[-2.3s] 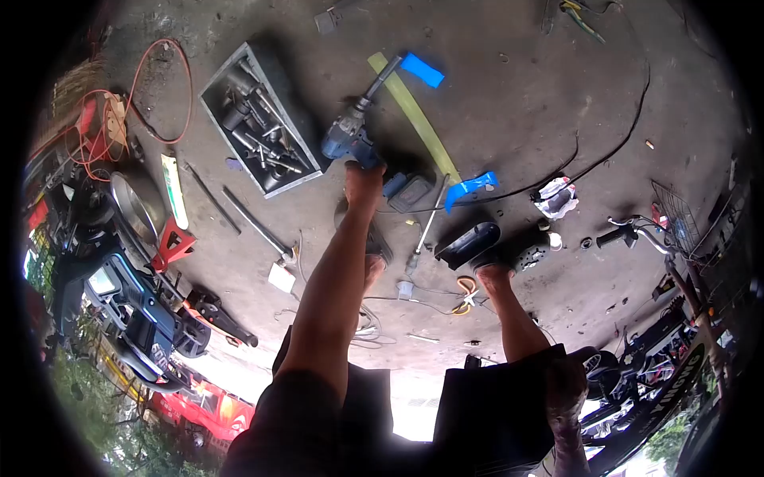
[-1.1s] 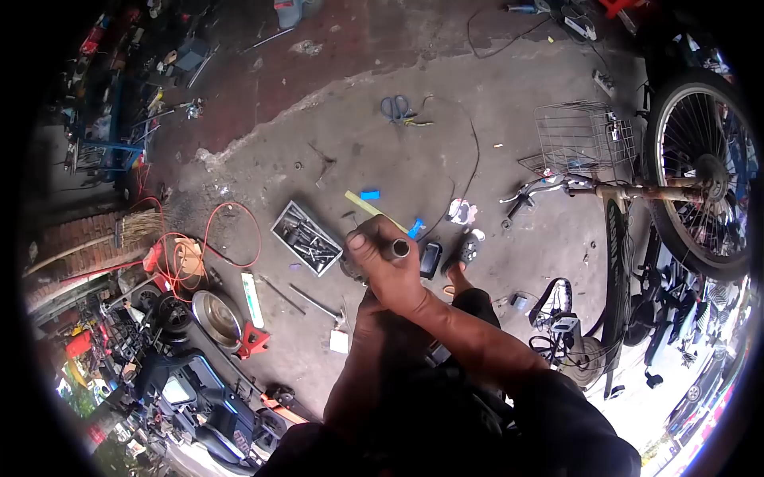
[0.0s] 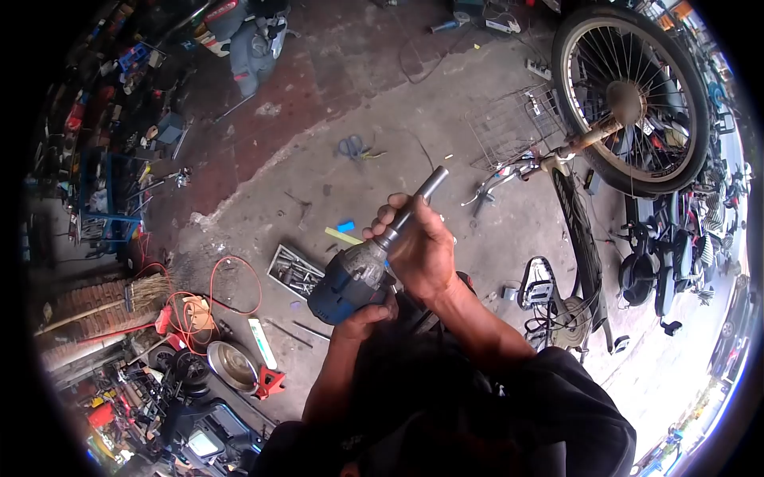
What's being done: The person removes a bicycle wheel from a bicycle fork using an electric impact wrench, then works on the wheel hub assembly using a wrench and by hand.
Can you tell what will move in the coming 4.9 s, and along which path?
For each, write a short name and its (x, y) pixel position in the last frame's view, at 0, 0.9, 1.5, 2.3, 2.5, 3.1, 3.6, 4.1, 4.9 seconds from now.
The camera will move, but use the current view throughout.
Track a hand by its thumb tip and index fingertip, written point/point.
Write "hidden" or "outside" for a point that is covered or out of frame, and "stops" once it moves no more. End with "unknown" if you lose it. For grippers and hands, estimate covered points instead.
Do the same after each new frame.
blue cordless impact wrench: (352, 284) (379, 281) (323, 317) (284, 334) (286, 335) (282, 326) (275, 321) (254, 342) (243, 364)
long slim steel socket: (418, 200) (390, 209) (369, 253) (297, 276) (297, 268) (297, 268) (297, 268) hidden hidden
black deep impact socket: hidden hidden hidden hidden (293, 271) (277, 282) (261, 280) (232, 295) (234, 320)
left hand: (387, 311)/(390, 279) (396, 288)/(384, 262) (333, 316)/(329, 313) (288, 327)/(291, 324) (288, 328)/(292, 325) (285, 324)/(289, 317) (284, 323)/(286, 309) (272, 354)/(271, 328) (271, 384)/(268, 349)
right hand: (425, 197)/(396, 201) (391, 198)/(376, 209) (366, 263)/(370, 266) (296, 280)/(296, 272) (291, 275)/(294, 267) (274, 277)/(274, 274) (255, 271)/(257, 266) (223, 280)/(228, 271) (222, 311)/(236, 296)

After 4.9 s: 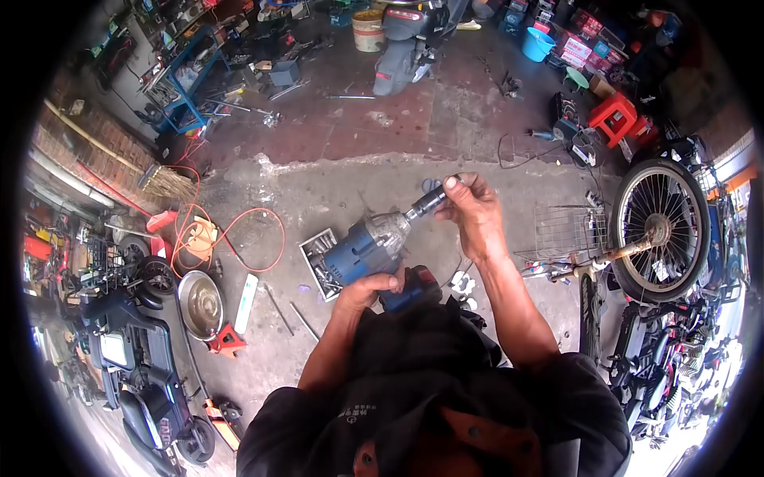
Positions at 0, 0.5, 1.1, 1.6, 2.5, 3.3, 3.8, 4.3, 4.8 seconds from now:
blue cordless impact wrench: (368, 254) (403, 246) (561, 264) (624, 250) (635, 228) (641, 230) (616, 237) (625, 234) (634, 231)
black deep impact socket: (430, 200) (446, 198) (588, 254) (638, 248) (648, 231) (648, 231) (629, 238) (642, 232) (643, 231)
left hand: (396, 283)/(404, 255) (422, 272)/(419, 249) (555, 287)/(557, 279) (609, 273)/(612, 266) (626, 248)/(628, 242) (635, 238)/(639, 234) (608, 250)/(613, 243) (615, 248)/(623, 241) (627, 249)/(631, 242)
right hand: (451, 180)/(453, 184) (465, 170)/(466, 178) (605, 247)/(595, 242) (655, 242)/(650, 239) (653, 228)/(646, 224) (657, 240)/(655, 238) (657, 241)/(656, 238) (654, 235)/(647, 224) (654, 236)/(649, 226)

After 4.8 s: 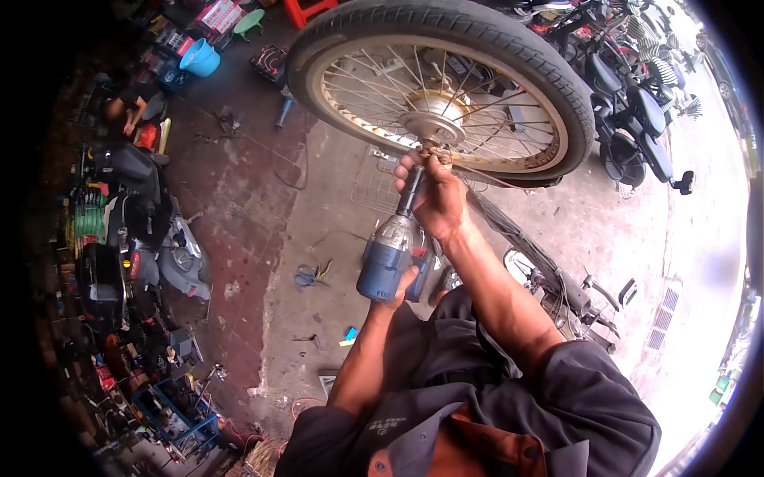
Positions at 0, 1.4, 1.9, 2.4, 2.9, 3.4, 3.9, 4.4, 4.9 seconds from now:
blue cordless impact wrench: (389, 260) (250, 261) (300, 304) (309, 295) (320, 303) stops
black deep impact socket: (411, 190) (239, 215) (283, 288) (288, 293) hidden hidden hidden hidden hidden
spoked bicycle wheel with drum brake hub: (437, 114) (437, 114) (437, 114) (437, 114) (437, 114) (437, 114) (438, 146) stops
left hand: (417, 267)/(412, 246) (252, 255)/(249, 250) (298, 300)/(291, 300) (305, 304)/(302, 303) (238, 182)/(239, 176) (338, 63)/(357, 61) (386, 82)/(431, 95) (407, 98)/(440, 117) (402, 106)/(431, 112)
right hand: (435, 155)/(412, 153) (306, 196)/(304, 203) (325, 251)/(327, 252) (327, 255)/(325, 253) (433, 204)/(431, 204) (486, 176)/(486, 169) (486, 162)/(488, 178) (491, 158)/(484, 167) (487, 150)/(485, 155)

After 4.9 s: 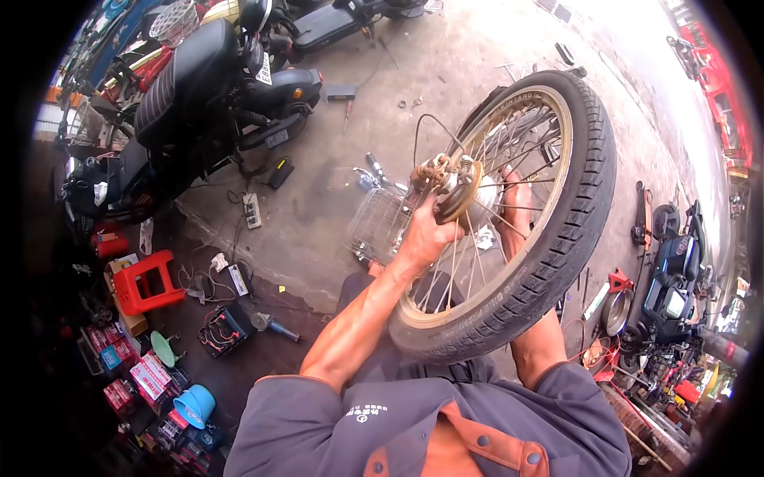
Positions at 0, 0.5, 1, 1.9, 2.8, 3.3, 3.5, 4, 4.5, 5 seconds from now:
spoked bicycle wheel with drum brake hub: (489, 203) (510, 208) (463, 239) (350, 246) (314, 253) (312, 223) (317, 228) (318, 223) stops
left hand: (459, 231)/(455, 200) (474, 238)/(464, 185) (433, 257)/(430, 210) (362, 281)/(374, 228) (297, 226)/(328, 215) (309, 195)/(334, 201) (320, 207)/(338, 214) (307, 198)/(330, 202) (296, 232)/(314, 220) (301, 216)/(306, 212)
right hand: (540, 171)/(508, 164) (549, 175)/(510, 161) (593, 271)/(547, 218) (235, 369)/(264, 298) (211, 313)/(213, 273) (233, 300)/(237, 278) (237, 307)/(243, 304) (323, 253)/(332, 242) (315, 238)/(321, 229) (304, 231)/(316, 224)

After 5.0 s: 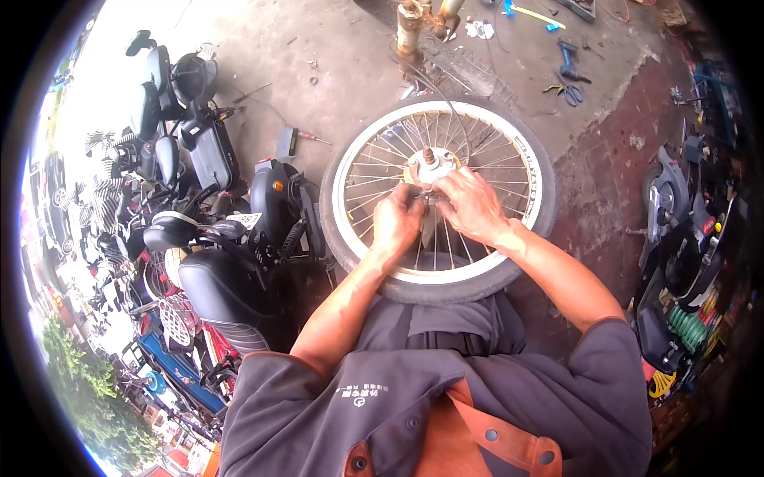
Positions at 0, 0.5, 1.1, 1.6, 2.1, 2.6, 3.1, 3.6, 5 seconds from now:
spoked bicycle wheel with drum brake hub: (433, 181) (433, 184) (434, 179) (434, 182) (450, 183) (486, 167) (496, 129) (496, 130) (491, 133)
left hand: (421, 201)/(417, 195) (412, 190)/(412, 195) (405, 178)/(404, 188) (333, 193)/(309, 180) (330, 197)/(328, 192) (383, 200)/(378, 194) (449, 192)/(434, 190) (454, 188)/(430, 191) unknown
right hand: (442, 203)/(438, 185) (426, 191)/(425, 177) (418, 189)/(418, 168) (496, 168)/(512, 144) (579, 205)/(560, 199) (602, 174)/(587, 172) (570, 108)/(573, 104) (579, 117)/(581, 113) (678, 212)/(673, 214)

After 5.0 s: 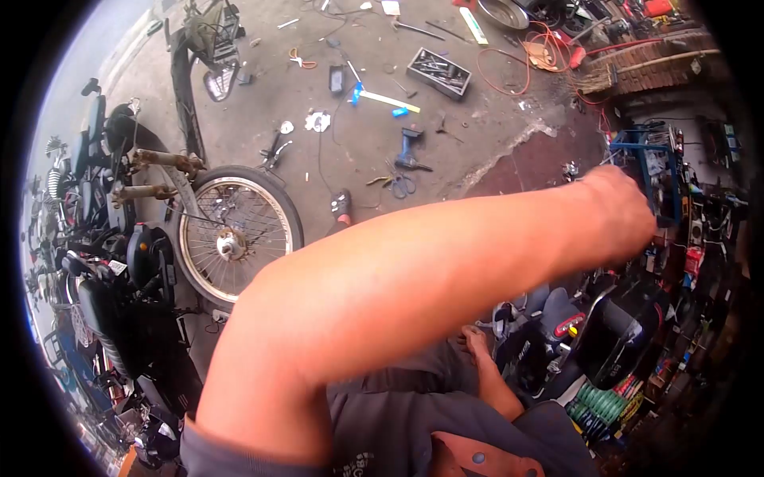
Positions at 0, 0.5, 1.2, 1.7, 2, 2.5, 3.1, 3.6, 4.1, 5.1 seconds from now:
silver combination wrench: hidden hidden (324, 3) (324, 3) (324, 3) (324, 3) (326, 5) (294, 3) outside (334, 150)
left hand: (615, 248)/(618, 239) (282, 157)/(276, 160) (300, 62)/(298, 70) (267, 21)/(264, 29) (258, 2)/(254, 9) (292, 13)/(287, 16) (281, 11)/(278, 11) (278, 4)/(273, 7) outside (344, 139)/(353, 135)
right hand: (460, 327)/(457, 328) (478, 203)/(475, 208) (450, 8)/(451, 14) outside outside (318, 6)/(323, 8) (323, 13)/(329, 13) outside outside (258, 132)/(265, 132)

